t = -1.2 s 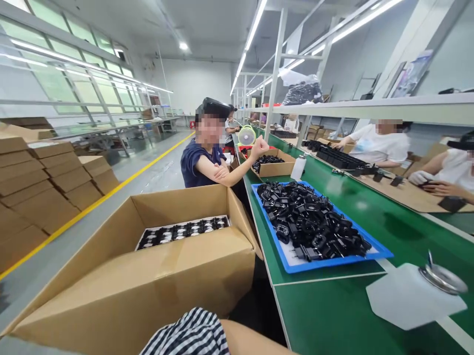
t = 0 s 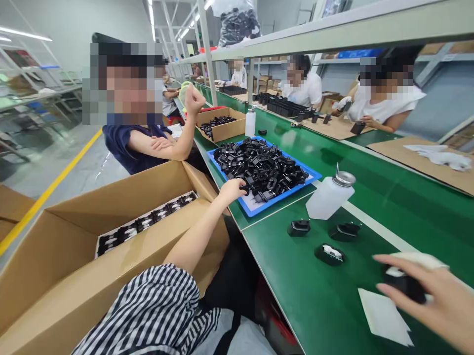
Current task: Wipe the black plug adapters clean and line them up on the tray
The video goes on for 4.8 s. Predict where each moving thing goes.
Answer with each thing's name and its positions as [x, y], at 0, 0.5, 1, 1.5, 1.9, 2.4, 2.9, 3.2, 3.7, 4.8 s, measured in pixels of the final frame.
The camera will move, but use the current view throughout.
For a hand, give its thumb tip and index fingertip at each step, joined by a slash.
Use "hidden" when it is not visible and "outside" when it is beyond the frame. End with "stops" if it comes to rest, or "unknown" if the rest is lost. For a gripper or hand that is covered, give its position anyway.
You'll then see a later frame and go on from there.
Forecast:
black plug adapter: [330, 255] [330, 255] [330, 255] [366, 285] [361, 279] [328, 274] [328, 276] [329, 277] [333, 267] [299, 269]
black plug adapter: [404, 285] [328, 255] stops
left hand: [244, 191]/[245, 184] [245, 192]/[247, 187] [301, 235]/[296, 223] [349, 277]/[340, 263] [340, 271]/[334, 266] [323, 283]/[324, 261] [323, 282]/[322, 267] [318, 284]/[316, 272] [326, 272]/[321, 263] [246, 194]/[247, 190]
right hand: [366, 278]/[362, 263] [332, 273]/[328, 255] [363, 269]/[349, 261] [363, 278]/[349, 257] [356, 282]/[347, 267] [331, 279]/[323, 263] [325, 280]/[323, 266] [325, 283]/[323, 272] [326, 269]/[325, 262] [310, 281]/[306, 262]

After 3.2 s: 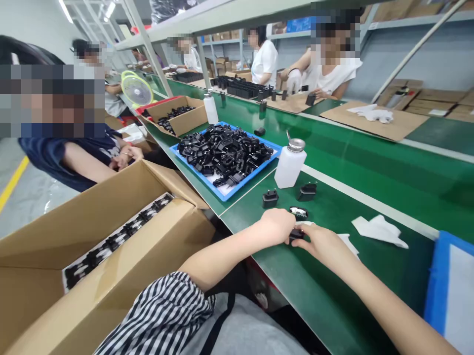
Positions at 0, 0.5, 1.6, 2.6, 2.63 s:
black plug adapter: [296, 234] [300, 225] [273, 235] stops
left hand: [288, 242]/[286, 233] [293, 231]/[290, 225] [216, 182]/[217, 179] [288, 213]/[295, 202] [288, 215]/[294, 201]
right hand: [295, 239]/[292, 232] [294, 228]/[293, 223] [282, 242]/[278, 228] [304, 211]/[303, 207] [305, 211]/[303, 207]

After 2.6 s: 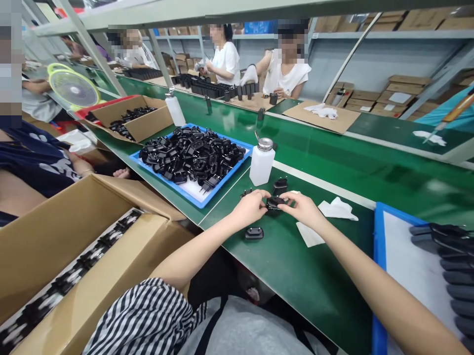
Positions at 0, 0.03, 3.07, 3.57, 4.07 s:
open black adapter housing with white insides: hidden hidden [321, 168] [298, 197] [298, 197]
right hand: [279, 205]/[278, 201] [279, 206]/[278, 202] [309, 175]/[317, 167] [284, 210]/[281, 197] [277, 210]/[278, 205]

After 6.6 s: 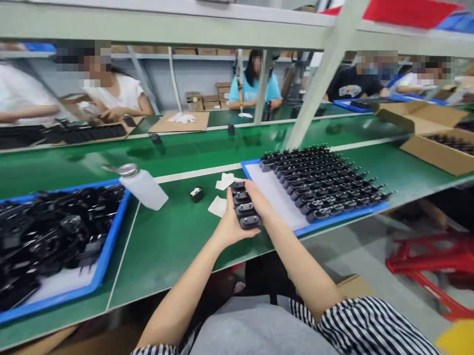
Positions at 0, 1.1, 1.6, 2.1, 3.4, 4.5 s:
black plug adapter: [250, 221] [278, 187] [275, 183] [274, 183] hidden hidden
open black adapter housing with white insides: [196, 194] [196, 194] [196, 194] [196, 194] [196, 194] [175, 224]
folded white wipe: [218, 206] [218, 206] [218, 206] [218, 206] [218, 206] [182, 175]
left hand: [256, 229]/[226, 186] [283, 192]/[273, 170] [284, 188]/[276, 170] [282, 186]/[273, 174] [283, 195]/[266, 177] [177, 233]/[175, 223]
right hand: [243, 181]/[234, 183] [314, 144]/[306, 138] [305, 167]/[299, 165] [293, 174]/[286, 170] [249, 172]/[244, 172] [175, 174]/[176, 175]

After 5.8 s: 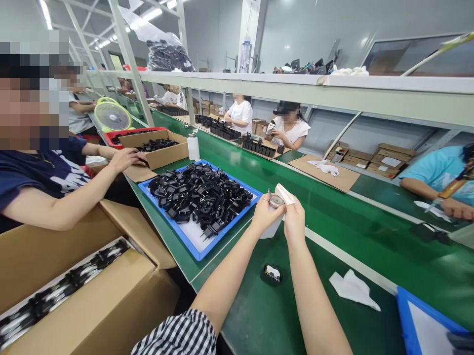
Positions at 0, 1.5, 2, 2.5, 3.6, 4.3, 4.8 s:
open black adapter housing with white insides: [272, 274] [272, 274] [272, 274] [272, 274] [272, 274] [272, 274] [263, 270]
folded white wipe: [284, 194] hidden [280, 199] [274, 198] [280, 193] [291, 203] [267, 265]
left hand: [283, 206]/[279, 198] [284, 212]/[276, 202] [284, 213]/[276, 197] [281, 208]/[274, 199] [285, 206]/[278, 199] [282, 213]/[270, 195] [270, 283]/[271, 268]

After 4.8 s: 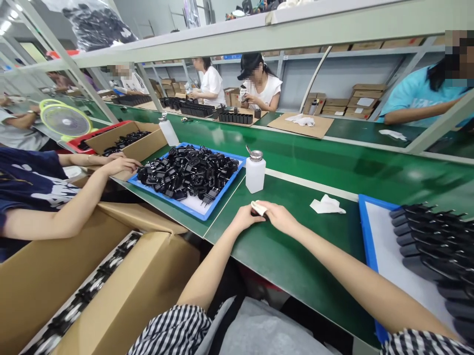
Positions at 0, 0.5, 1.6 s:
open black adapter housing with white insides: [257, 212] [266, 213] [272, 214]
folded white wipe: [258, 207] [273, 203] [261, 219]
right hand: [268, 209]/[254, 203] [280, 206]/[267, 199] [265, 224]/[253, 215]

